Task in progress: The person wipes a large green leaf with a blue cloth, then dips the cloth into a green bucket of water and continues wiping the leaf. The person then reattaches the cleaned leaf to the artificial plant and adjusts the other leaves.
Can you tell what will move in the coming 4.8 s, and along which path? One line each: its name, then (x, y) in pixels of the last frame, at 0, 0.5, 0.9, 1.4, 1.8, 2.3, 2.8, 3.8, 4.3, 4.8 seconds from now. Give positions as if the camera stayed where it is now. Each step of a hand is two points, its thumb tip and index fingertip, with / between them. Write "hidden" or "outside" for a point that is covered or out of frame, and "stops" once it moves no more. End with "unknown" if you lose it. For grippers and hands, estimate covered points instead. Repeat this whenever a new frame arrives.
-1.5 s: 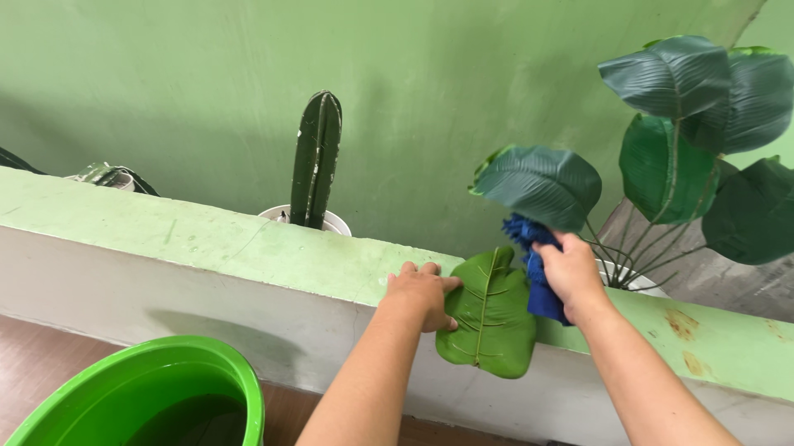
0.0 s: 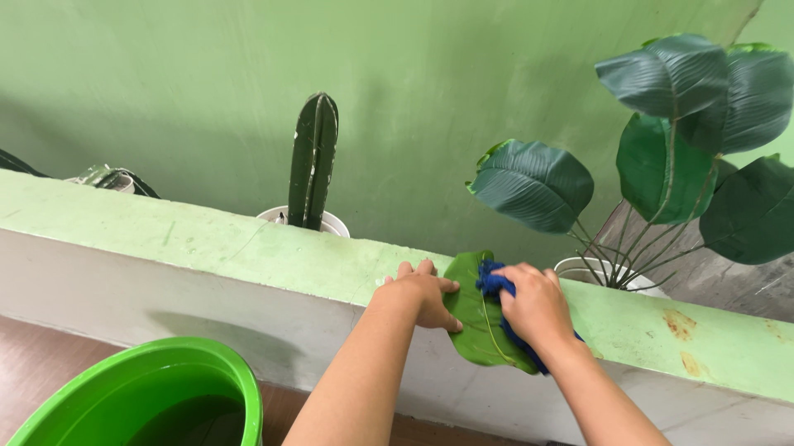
large light-green artificial leaf: (483, 313) (479, 318) (477, 326) (475, 323) (478, 319) (482, 313) (475, 319) (479, 295) (467, 298) (475, 297)
blue cleaning cloth: (511, 310) (520, 301) (494, 315) (492, 300) (503, 288) (541, 314) (510, 314) (553, 291) (506, 319) (528, 341)
left hand: (457, 333)/(455, 286) (448, 321)/(454, 280) (448, 322)/(453, 286) (448, 325)/(457, 282) (448, 325)/(456, 282) (450, 321)/(457, 279) (447, 321)/(456, 279) (451, 301)/(445, 261) (437, 294)/(450, 265) (435, 301)/(452, 266)
right hand: (503, 291)/(493, 276) (506, 270)/(501, 248) (481, 296)/(463, 273) (482, 275)/(466, 259) (496, 266)/(485, 249) (522, 282)/(505, 259) (495, 298)/(478, 277) (540, 257)/(533, 242) (495, 306)/(467, 286) (529, 331)/(487, 317)

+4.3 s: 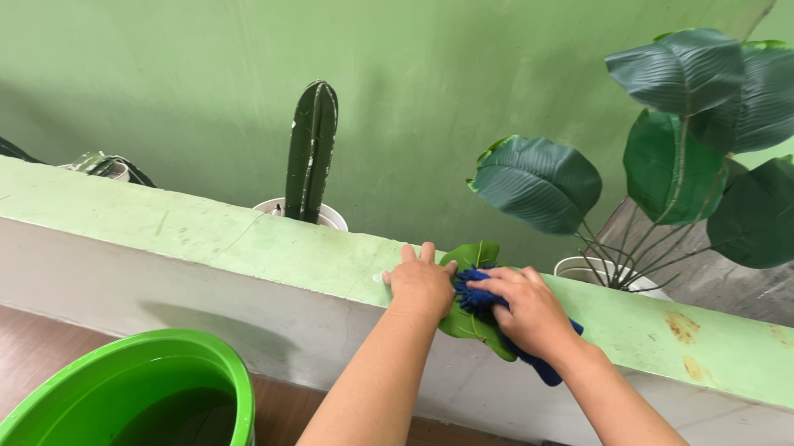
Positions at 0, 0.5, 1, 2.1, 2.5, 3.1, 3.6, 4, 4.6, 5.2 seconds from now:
large light-green artificial leaf: (473, 299) (480, 298) (477, 301) (474, 292) (473, 289) (475, 289) (476, 288) (479, 280) (471, 265) (469, 261)
blue cleaning cloth: (512, 321) (535, 344) (523, 324) (522, 336) (520, 321) (523, 336) (535, 327) (554, 315) (553, 286) (510, 322)
left hand: (443, 293)/(456, 264) (440, 301)/(458, 265) (450, 301)/(458, 267) (464, 310)/(463, 272) (465, 308)/(464, 271) (465, 308)/(464, 270) (466, 308)/(462, 272) (472, 298)/(460, 262) (469, 284)/(449, 250) (465, 283)/(468, 246)
right hand: (501, 308)/(474, 286) (536, 334)/(493, 319) (512, 303)/(489, 282) (487, 305)/(480, 294) (488, 286)/(483, 277) (486, 313)/(485, 294) (502, 289)/(507, 277) (536, 264)/(540, 259) (540, 235)/(535, 232) (491, 290)/(478, 276)

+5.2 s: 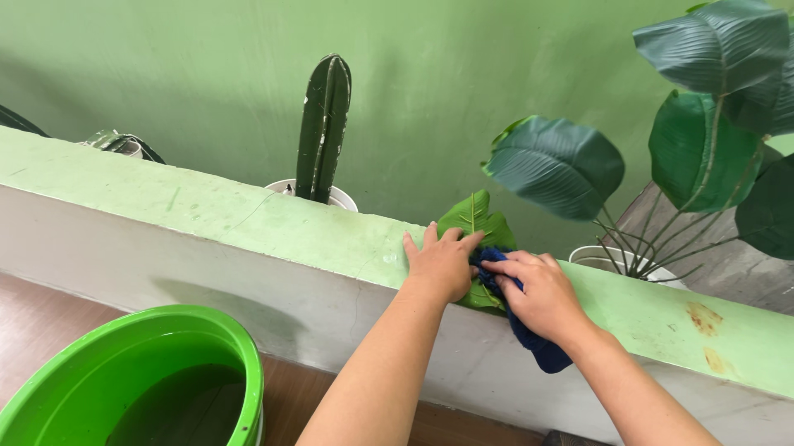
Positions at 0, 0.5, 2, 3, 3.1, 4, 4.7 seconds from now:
blue cleaning cloth: (520, 312) (531, 328) (524, 310) (563, 352) (581, 354) (519, 322) (574, 352)
left hand: (473, 271)/(479, 234) (473, 278)/(479, 244) (488, 311)/(478, 244) (487, 315)/(479, 245) (489, 314)/(480, 246) (485, 315)/(468, 238) (477, 240)/(458, 235)
right hand: (501, 279)/(488, 265) (514, 299)/(495, 288) (506, 281)/(486, 253) (542, 322)/(509, 302) (552, 320)/(516, 302) (507, 297)/(483, 272) (543, 309)/(508, 291)

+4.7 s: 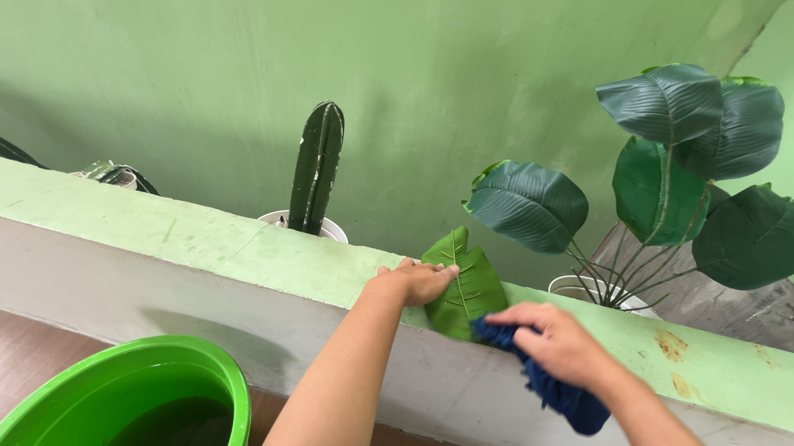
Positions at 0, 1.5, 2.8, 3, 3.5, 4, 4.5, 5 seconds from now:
blue cleaning cloth: (546, 374) (498, 366) (490, 353) (495, 362) (518, 327) (502, 335) (506, 362) (518, 383)
left hand: (458, 270)/(441, 264) (416, 294)/(448, 267) stops
right hand: (517, 334)/(486, 317) (481, 341)/(458, 337) (466, 331)/(452, 315) (474, 338)/(458, 325) (507, 292)/(485, 276) (462, 305)/(452, 289) (471, 329)/(458, 314) (480, 352)/(461, 330)

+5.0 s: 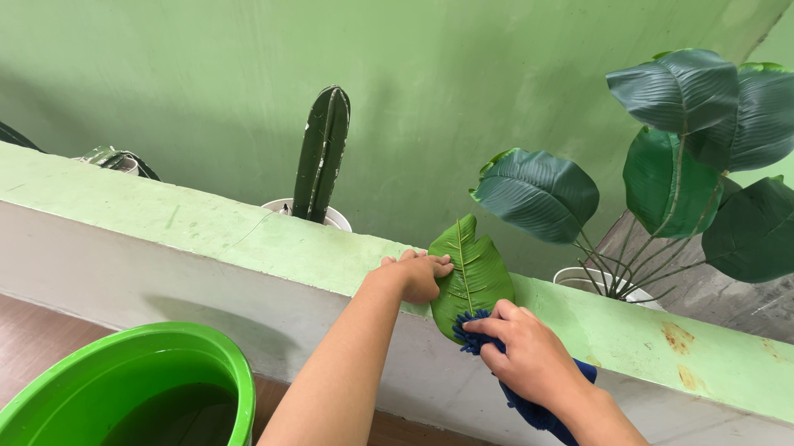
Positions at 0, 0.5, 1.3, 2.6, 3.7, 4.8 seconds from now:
large light-green artificial leaf: (470, 279) (470, 280) (465, 266) (465, 265) (471, 273) (468, 257)
blue cleaning cloth: (525, 379) (529, 388) (500, 343) (478, 337) (593, 365) (514, 349)
left hand: (418, 289)/(453, 267) (457, 328)/(451, 265) (461, 319)/(446, 259) (437, 295)/(450, 264) (441, 300)/(450, 266) (495, 328)/(477, 328)
right hand: (486, 347)/(467, 325) (509, 367)/(484, 341) (478, 327)/(467, 292) (461, 333)/(445, 288) (593, 333)/(560, 300) (509, 337)/(501, 308)

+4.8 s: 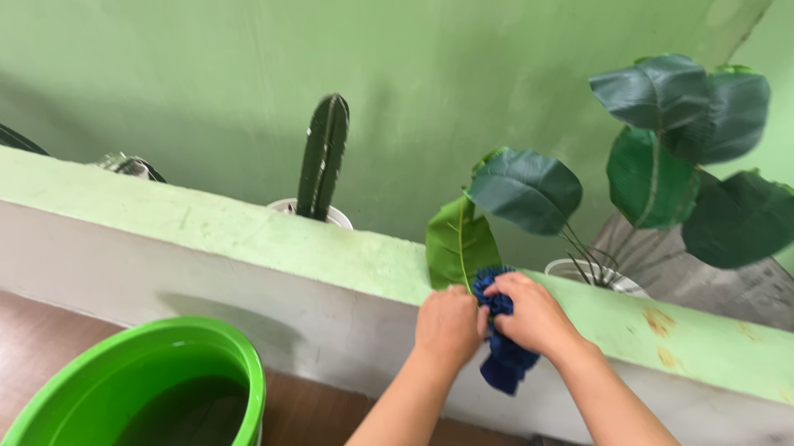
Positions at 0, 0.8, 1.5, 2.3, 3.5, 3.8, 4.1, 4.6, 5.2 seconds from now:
large light-green artificial leaf: (462, 248) (484, 266) (487, 273) (481, 266) (482, 272) (482, 274) (485, 285) (473, 291) (467, 309)
blue cleaning cloth: (504, 332) (500, 352) (532, 332) (490, 319) (497, 325) (497, 325) (505, 348) (494, 333) (480, 305)
left hand: (485, 313)/(470, 313) (468, 324)/(460, 315) (465, 323)/(457, 324) (467, 326)/(457, 317) (455, 315)/(451, 314) (457, 322)/(454, 313) (467, 324)/(456, 322) (468, 321)/(457, 313) (460, 317)/(454, 308)
right hand: (500, 320)/(492, 294) (485, 327)/(470, 292) (532, 286)/(518, 267) (474, 293)/(452, 283) (465, 302)/(451, 281) (482, 301)/(466, 285) (482, 317)/(466, 301) (473, 300)/(458, 282) (466, 267)/(452, 257)

